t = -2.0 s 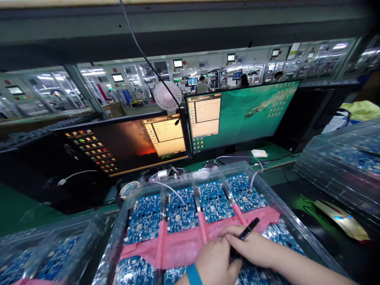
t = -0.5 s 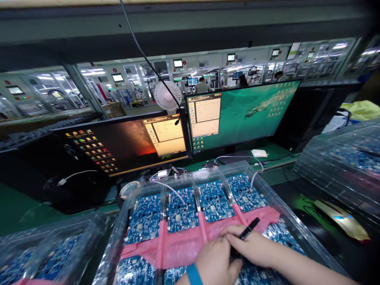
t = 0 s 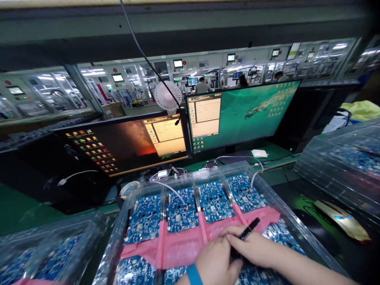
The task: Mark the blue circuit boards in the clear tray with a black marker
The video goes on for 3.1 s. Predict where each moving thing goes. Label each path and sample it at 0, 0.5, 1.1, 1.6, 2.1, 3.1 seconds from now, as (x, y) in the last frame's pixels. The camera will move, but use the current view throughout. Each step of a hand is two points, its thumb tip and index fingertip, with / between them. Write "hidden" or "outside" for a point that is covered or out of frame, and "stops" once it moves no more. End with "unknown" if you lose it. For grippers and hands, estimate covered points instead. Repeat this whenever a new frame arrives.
black marker: (246, 233) (246, 233) (246, 232) (248, 233) (248, 211) (249, 187)
left hand: (239, 265)/(240, 244) (240, 265)/(239, 245) (240, 264)/(239, 243) (240, 261)/(239, 239) (199, 214)/(198, 222) (188, 206)/(187, 211)

